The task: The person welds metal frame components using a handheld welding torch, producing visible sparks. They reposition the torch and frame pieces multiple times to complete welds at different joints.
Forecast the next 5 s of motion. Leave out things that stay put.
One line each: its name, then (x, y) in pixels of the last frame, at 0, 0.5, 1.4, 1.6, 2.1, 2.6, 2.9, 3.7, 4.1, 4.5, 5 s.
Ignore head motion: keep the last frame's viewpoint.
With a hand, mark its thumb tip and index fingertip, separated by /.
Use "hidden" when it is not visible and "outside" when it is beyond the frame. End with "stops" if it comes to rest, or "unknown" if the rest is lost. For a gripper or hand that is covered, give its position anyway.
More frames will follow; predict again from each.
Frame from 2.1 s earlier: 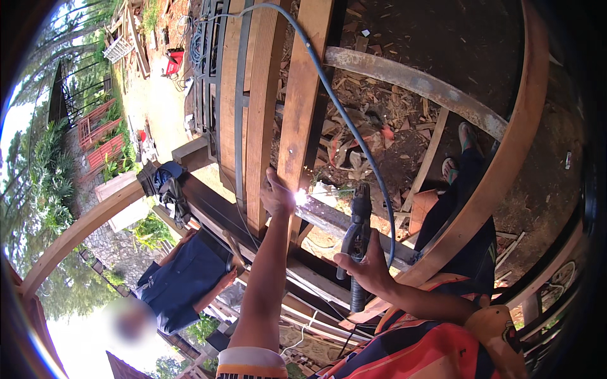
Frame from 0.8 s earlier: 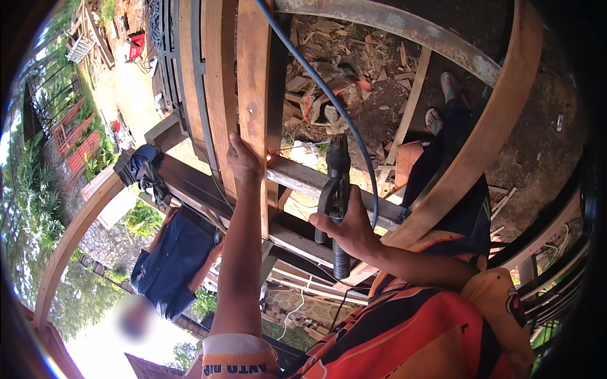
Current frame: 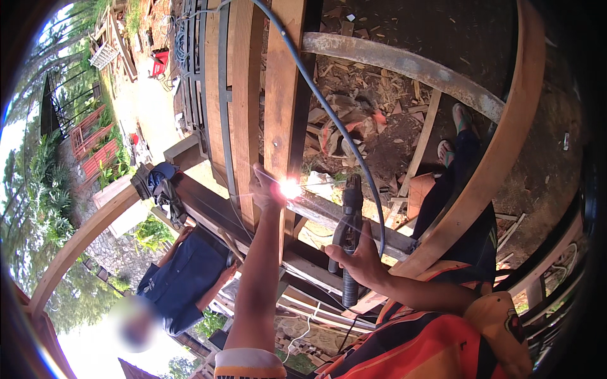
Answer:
black welding electrode holder with blue cable: (351, 230) (349, 231) (350, 229) (351, 229) (349, 229) (356, 242) (347, 227) (345, 228) (345, 227) (344, 228) (352, 227)
right hand: (327, 250)/(343, 229) (325, 249)/(344, 230) (327, 248)/(346, 228) (327, 247)/(347, 230) (325, 246)/(344, 230) (347, 223)/(350, 226) (319, 255)/(349, 223) (320, 251)/(346, 224) (320, 252)/(345, 223) (320, 251)/(345, 223) (326, 245)/(349, 222)

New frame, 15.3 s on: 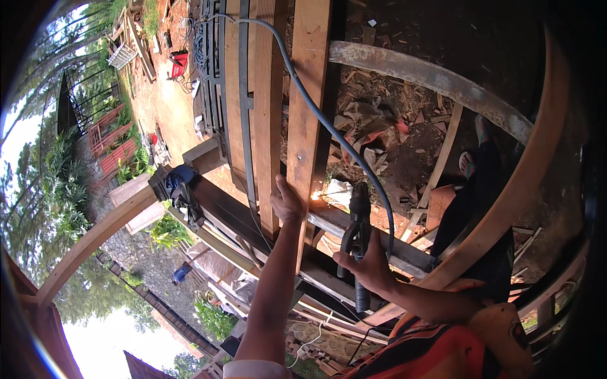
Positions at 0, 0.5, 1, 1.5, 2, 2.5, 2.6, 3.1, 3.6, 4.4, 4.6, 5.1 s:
left hand: (277, 175)/(290, 191) (278, 172)/(291, 187) (276, 169)/(286, 177) (273, 174)/(286, 182) (271, 171)/(284, 185) (272, 171)/(286, 189) (272, 170)/(285, 190) (274, 172)/(286, 191) (277, 173)/(288, 190) (337, 210)/(334, 219) (361, 199)/(368, 202) (373, 205)/(379, 206)
right hand: (335, 257)/(357, 230) (335, 254)/(357, 231) (339, 236)/(357, 206) (342, 259)/(363, 237) (338, 259)/(359, 237) (335, 255)/(357, 236) stops

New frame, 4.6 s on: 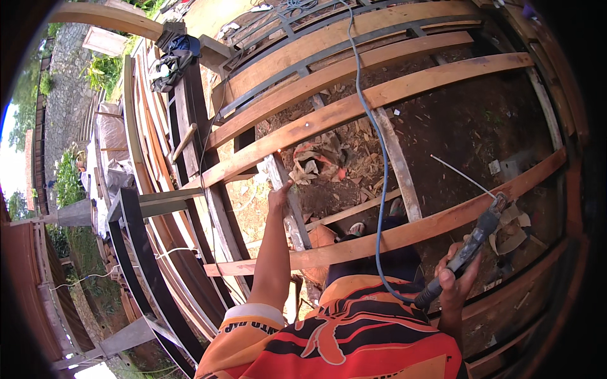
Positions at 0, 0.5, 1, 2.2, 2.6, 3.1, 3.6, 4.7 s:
black welding electrode holder with blue cable: (467, 252) (488, 236) (469, 231) (553, 245) (541, 278) hidden hidden (478, 77)
left hand: (291, 182)/(287, 189) (292, 193)/(292, 198) (293, 188)/(292, 196) (403, 161)/(392, 169) (400, 154)/(392, 159) (397, 159)/(390, 161) (402, 161)/(392, 163) (382, 178)/(368, 187)
right hand: (446, 270)/(466, 234) (468, 250)/(483, 217) (419, 249)/(450, 213) (552, 240)/(562, 220) (550, 276)/(561, 259) unknown

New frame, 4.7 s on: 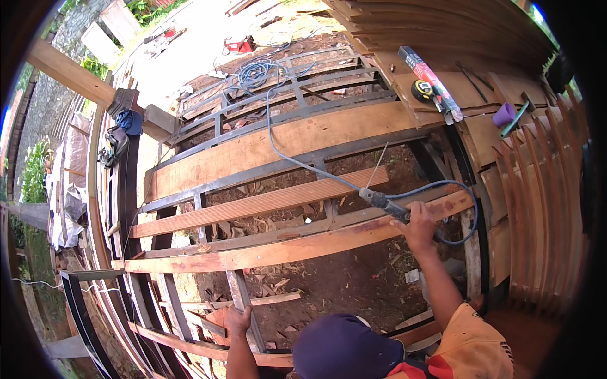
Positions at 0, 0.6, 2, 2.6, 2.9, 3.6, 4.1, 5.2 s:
black welding electrode holder with blue cable: (394, 209) (374, 213) (437, 188) (437, 177) (443, 210) stops
left hand: (251, 305)/(241, 307) (311, 236)/(278, 217) (324, 248)/(302, 217) (180, 198)/(173, 189) (148, 305)/(151, 308) unknown
right hand: (395, 224)/(409, 209) (379, 234)/(395, 215) (435, 220)/(454, 203) (399, 197)/(417, 162) (373, 307)/(376, 266) unknown

